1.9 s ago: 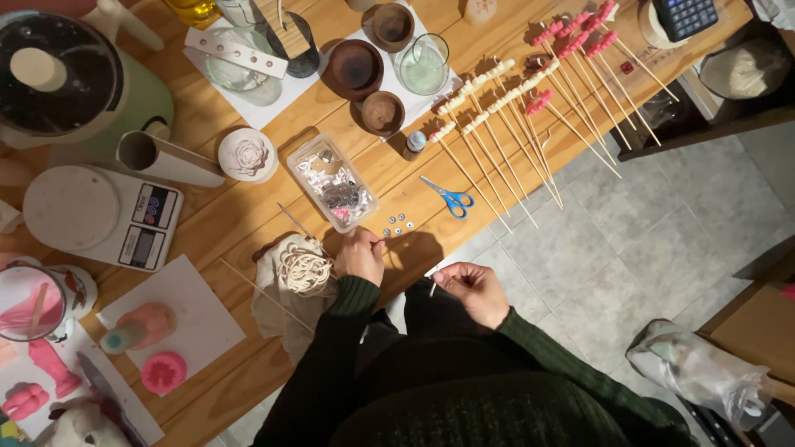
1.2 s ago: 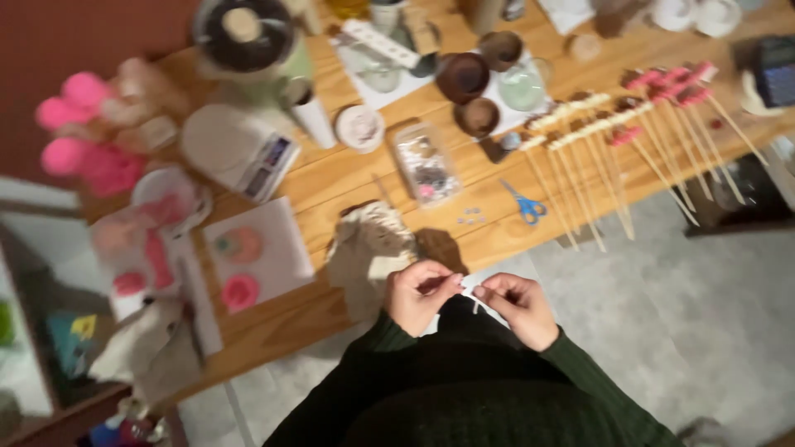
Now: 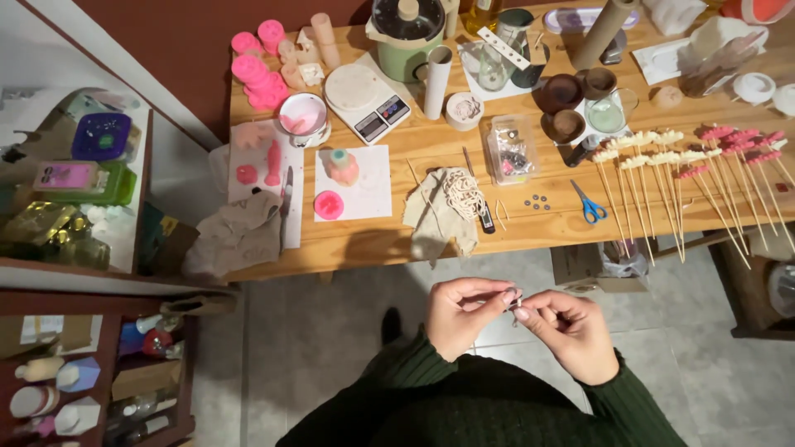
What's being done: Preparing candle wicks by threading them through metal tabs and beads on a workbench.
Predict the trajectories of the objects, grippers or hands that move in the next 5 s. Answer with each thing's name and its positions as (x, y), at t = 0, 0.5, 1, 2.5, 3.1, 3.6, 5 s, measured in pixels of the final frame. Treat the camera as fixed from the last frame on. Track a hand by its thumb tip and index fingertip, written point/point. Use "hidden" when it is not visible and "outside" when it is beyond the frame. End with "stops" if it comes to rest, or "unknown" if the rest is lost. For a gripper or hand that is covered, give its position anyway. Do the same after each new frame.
short white candle wick: (515, 315) (394, 280) (365, 278) (389, 290) stops
small round metal wick tab: (517, 302) (402, 261) hidden (398, 258) stops
thin metal needle: hidden hidden hidden (413, 292) (430, 263) hidden (412, 262)
left hand: (507, 302)/(509, 290) (399, 263)/(404, 251) (358, 267)/(369, 255) (392, 265)/(399, 251) (392, 269)/(401, 260) stops
right hand: (522, 316)/(520, 316) (399, 279)/(402, 277) (379, 273)/(383, 283) (429, 279)/(426, 269) (437, 269)/(430, 271) (470, 253)/(466, 255) (424, 267)/(436, 268)

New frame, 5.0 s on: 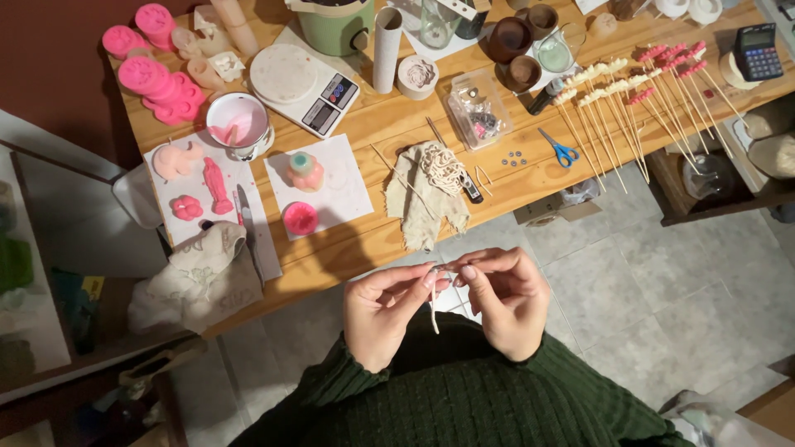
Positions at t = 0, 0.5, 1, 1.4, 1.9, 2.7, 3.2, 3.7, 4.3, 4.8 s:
short white candle wick: (434, 305) (430, 299) (431, 301) (432, 305) (435, 305) (431, 302) (431, 304) (436, 279) (438, 291) (434, 282)
right hand: (466, 274)/(479, 271) (460, 277)/(460, 271) (469, 269)/(463, 269) (473, 270)/(463, 270) (460, 285)/(461, 285) (464, 291)/(464, 288) (456, 288)/(458, 288) (453, 286)/(454, 286) (452, 286)/(451, 289) (450, 282)/(448, 290)

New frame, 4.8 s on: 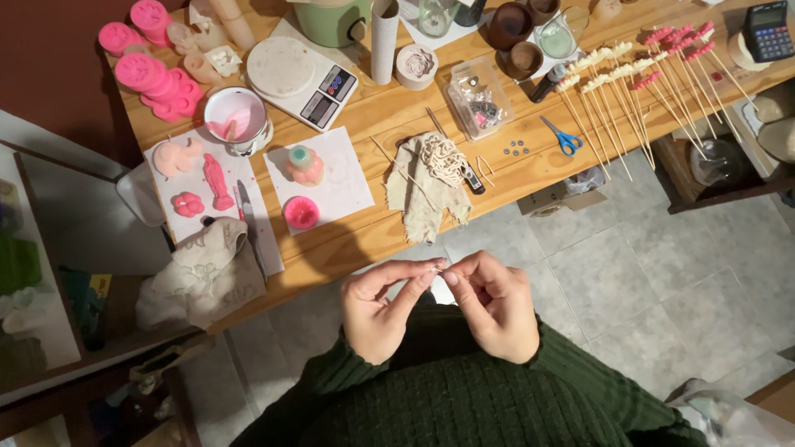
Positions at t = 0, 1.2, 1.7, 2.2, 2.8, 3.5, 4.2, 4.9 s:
left hand: (440, 276)/(437, 267) (433, 275)/(429, 264) (432, 274)/(433, 266) (428, 268)/(430, 260) (432, 276)/(432, 268) (434, 279)/(430, 269) (434, 274)/(439, 274) (428, 288)/(423, 281)

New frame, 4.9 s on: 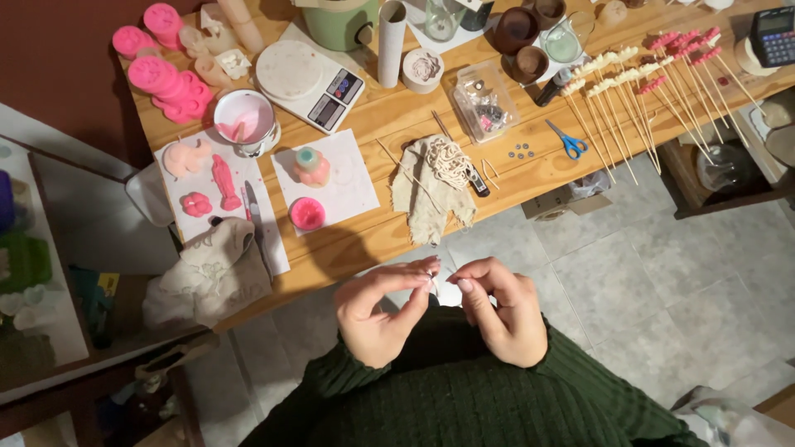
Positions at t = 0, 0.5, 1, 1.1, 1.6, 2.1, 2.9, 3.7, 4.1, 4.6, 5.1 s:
short white candle wick: (434, 286) (438, 295) (440, 293) (441, 293) (440, 294) (438, 290) (433, 291) (449, 338) (448, 338) (457, 292) (449, 273)
small round metal wick tab: (432, 276) (435, 285) (440, 289) (441, 289) (441, 289) (438, 283) (431, 280) hidden hidden (455, 323) (451, 302)
left hand: (431, 289)/(426, 283) (433, 287)/(431, 276) (440, 293)/(438, 284) (441, 295)/(439, 287) (443, 297)/(437, 291) (435, 288)/(428, 292) (436, 291)/(428, 289) (446, 333)/(448, 326) (443, 330)/(450, 322) (449, 336)/(456, 330) (451, 333)/(454, 304)
right hand: (463, 282)/(459, 280) (464, 291)/(463, 293) (458, 296)/(456, 297) (457, 298)/(456, 299) (453, 301)/(454, 302) (456, 297)/(455, 297) (461, 294)/(458, 289) (463, 321)/(458, 320) (456, 306)/(458, 307) (467, 247)/(471, 250) (465, 277)/(449, 277)

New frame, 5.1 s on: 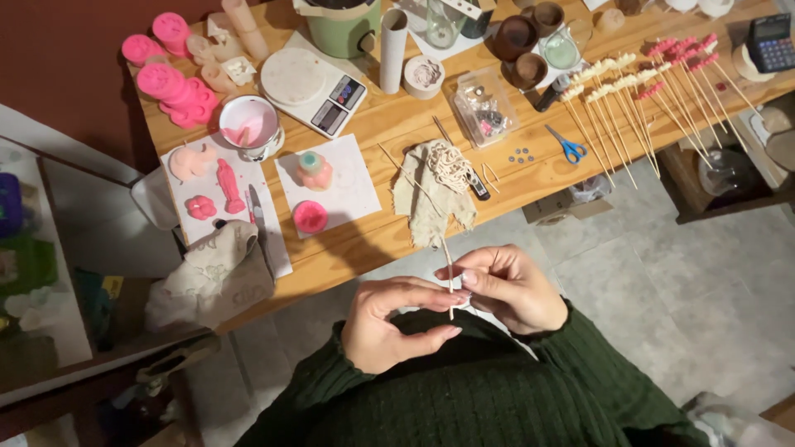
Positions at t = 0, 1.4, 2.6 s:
short white candle wick: (450, 276) (454, 254) (421, 268)
left hand: (451, 334)/(455, 305) (457, 315)/(461, 300) (423, 300)/(423, 294)
right hand: (466, 280)/(451, 280) (462, 264)/(455, 275) (516, 244)/(507, 255)

